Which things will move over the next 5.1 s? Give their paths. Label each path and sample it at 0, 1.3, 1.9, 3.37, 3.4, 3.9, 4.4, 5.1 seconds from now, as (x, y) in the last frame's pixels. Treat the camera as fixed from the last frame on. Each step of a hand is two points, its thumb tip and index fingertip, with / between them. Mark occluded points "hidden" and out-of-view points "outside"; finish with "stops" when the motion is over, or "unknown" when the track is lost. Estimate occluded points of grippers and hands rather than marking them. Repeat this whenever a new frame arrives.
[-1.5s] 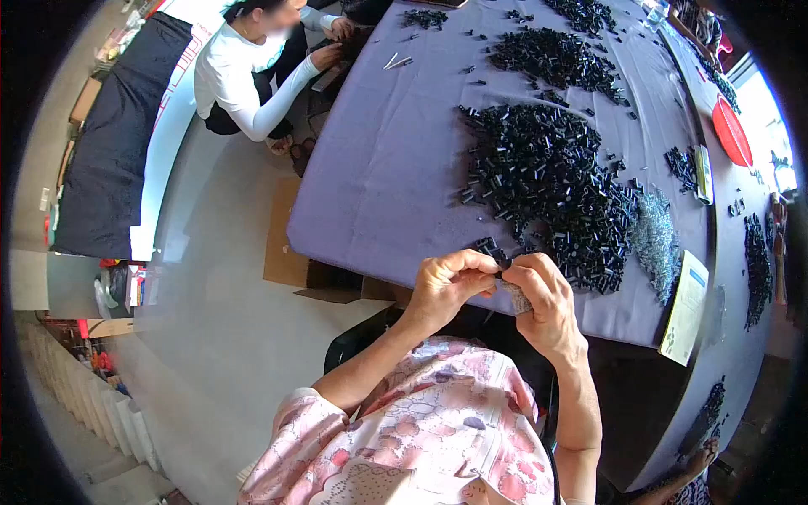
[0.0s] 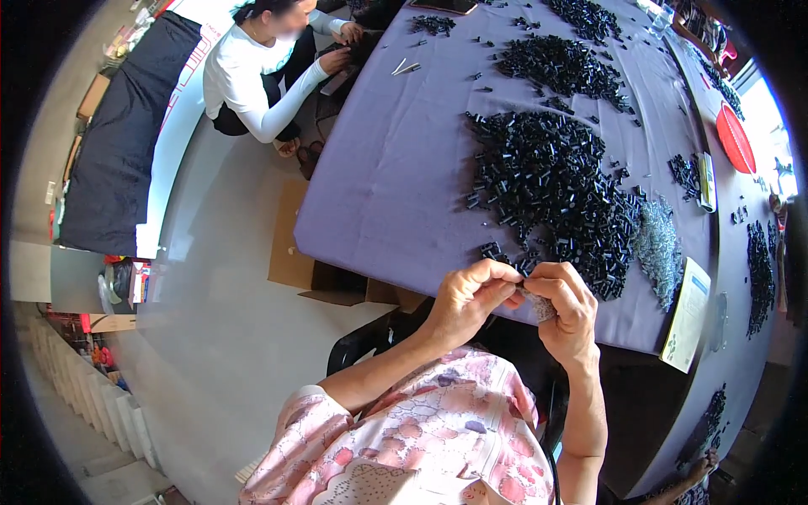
left hand: (512, 285)/(517, 279) (508, 281)/(509, 267) (521, 286)/(524, 278) (510, 289)/(509, 265) (509, 289)/(507, 265) (504, 286)/(504, 268) (504, 287)/(504, 265) (507, 295)/(508, 270)
right hand: (545, 297)/(531, 284) (516, 292)/(527, 258) (521, 299)/(528, 274) (505, 305)/(512, 268) (504, 305)/(510, 270) (495, 314)/(511, 283) (498, 311)/(509, 280) (497, 316)/(511, 290)

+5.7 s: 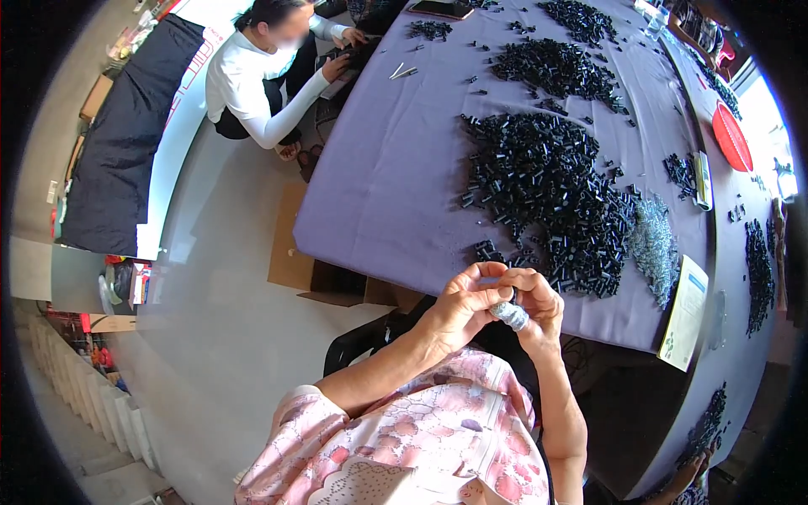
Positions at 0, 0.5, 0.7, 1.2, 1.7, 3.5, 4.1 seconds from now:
small black plastic clip: (514, 294) (464, 267) (427, 243) (394, 221) (390, 220) (397, 223) (397, 223)
left hand: (503, 289)/(502, 266) (453, 260)/(462, 251) (418, 240)/(420, 229) (395, 223)/(394, 214) (391, 225)/(392, 215) (576, 313)/(582, 303) (574, 310)/(573, 307)
right hand: (491, 308)/(503, 286) (495, 308)/(497, 270) (529, 302)/(523, 277) (562, 313)/(562, 297) (635, 321)/(637, 303) (586, 319)/(593, 310) (584, 317)/(588, 305)

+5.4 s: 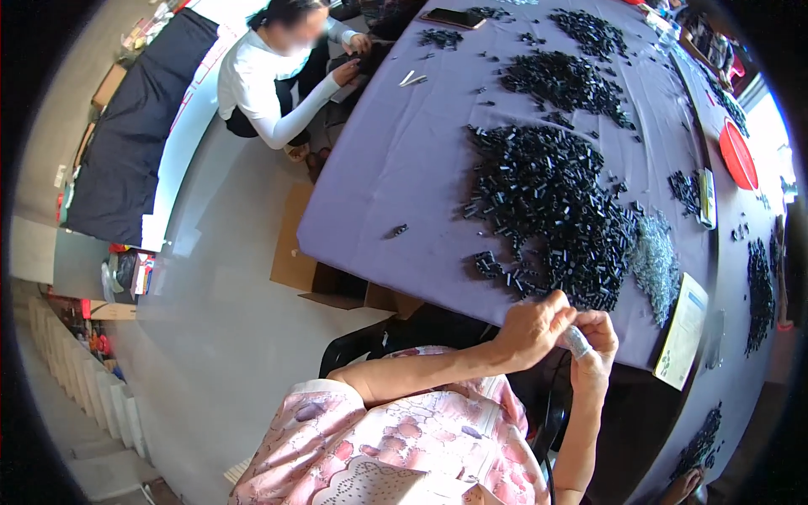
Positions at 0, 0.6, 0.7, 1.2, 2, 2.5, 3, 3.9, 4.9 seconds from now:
small black plastic clip: hidden hidden hidden hidden hidden hidden (492, 268) (484, 302) (473, 260)
left hand: (570, 311)/(559, 312) (507, 279)/(504, 291) (509, 289)/(505, 299) (502, 301)/(495, 311) (475, 255)/(478, 249) (481, 254)/(480, 248) (488, 277)/(492, 268) (478, 295)/(483, 288) (468, 254)/(471, 248)
right hand: (571, 331)/(580, 319) (632, 301)/(636, 288) (580, 308)/(583, 296) (525, 332)/(518, 313) (523, 329)/(521, 312) (520, 322)/(519, 308) (519, 314)/(514, 288) (498, 320)/(493, 305) (524, 264)/(517, 235)

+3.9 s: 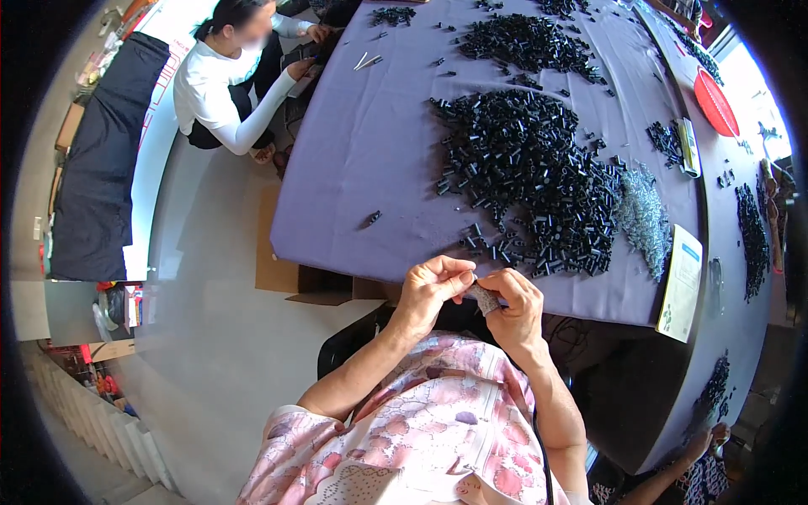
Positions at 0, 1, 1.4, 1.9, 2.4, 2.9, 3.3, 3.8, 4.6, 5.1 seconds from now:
small black plastic clip: (473, 280) (456, 238) (456, 233) stops
left hand: (467, 274)/(471, 266) (450, 233)/(452, 226) (446, 225)/(450, 222) (448, 227)/(451, 221) (448, 226)/(451, 221) (450, 225)/(453, 221) (444, 223)/(446, 220) (447, 226)/(450, 220) (453, 233)/(456, 221) (456, 232)/(457, 221)
right hand: (491, 297)/(484, 283) (510, 236)/(499, 206) (519, 250)/(508, 224) (516, 225)/(507, 203) (503, 212)/(489, 192) (511, 228)/(499, 202) (478, 257)/(475, 235) (466, 251)/(466, 238) (475, 257)/(468, 238) (479, 253)/(474, 236)

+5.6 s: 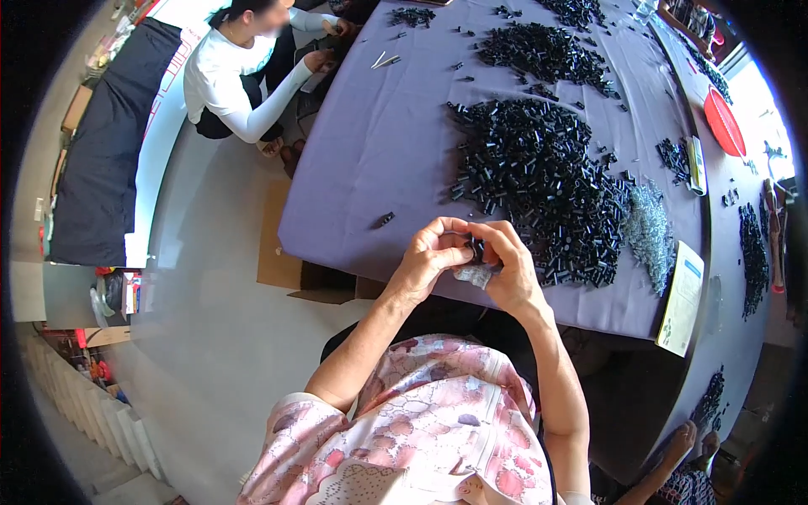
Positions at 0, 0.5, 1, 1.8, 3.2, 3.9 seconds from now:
small black plastic clip: (476, 250) (479, 255) (480, 257) (479, 257) (416, 228) hidden
left hand: (468, 246)/(468, 227) (468, 249)/(474, 233) (469, 251)/(473, 233) (468, 252)/(471, 232) (409, 229)/(410, 223) (430, 230)/(426, 221)
right hand: (473, 264)/(469, 229) (463, 271)/(477, 247) (467, 268)/(478, 244) (471, 268)/(477, 247) (633, 276)/(636, 263) (633, 276)/(637, 271)

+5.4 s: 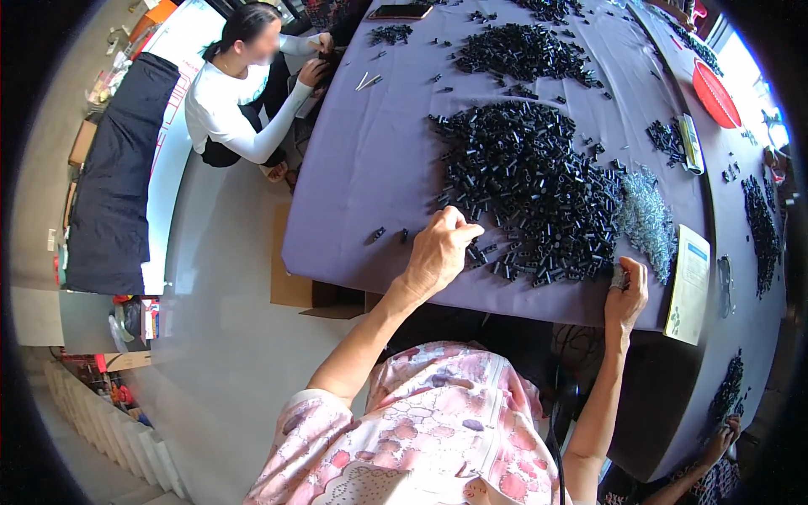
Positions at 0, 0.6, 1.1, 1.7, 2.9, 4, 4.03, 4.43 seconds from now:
black plastic clip half: hidden (486, 241) (500, 267) (500, 272) (441, 250) (445, 243) stops
left hand: (470, 238)/(475, 231) (484, 246)/(489, 235) (491, 259)/(497, 254) (492, 267)/(498, 262) (432, 251)/(436, 242) (435, 243)/(437, 232) stops
right hand: (624, 282)/(624, 261) (588, 279)/(590, 265) (515, 295)/(511, 272) (512, 294)/(509, 276) (477, 251)/(466, 236) (478, 248)/(473, 231) (476, 245)/(471, 227) (530, 226)/(521, 213)

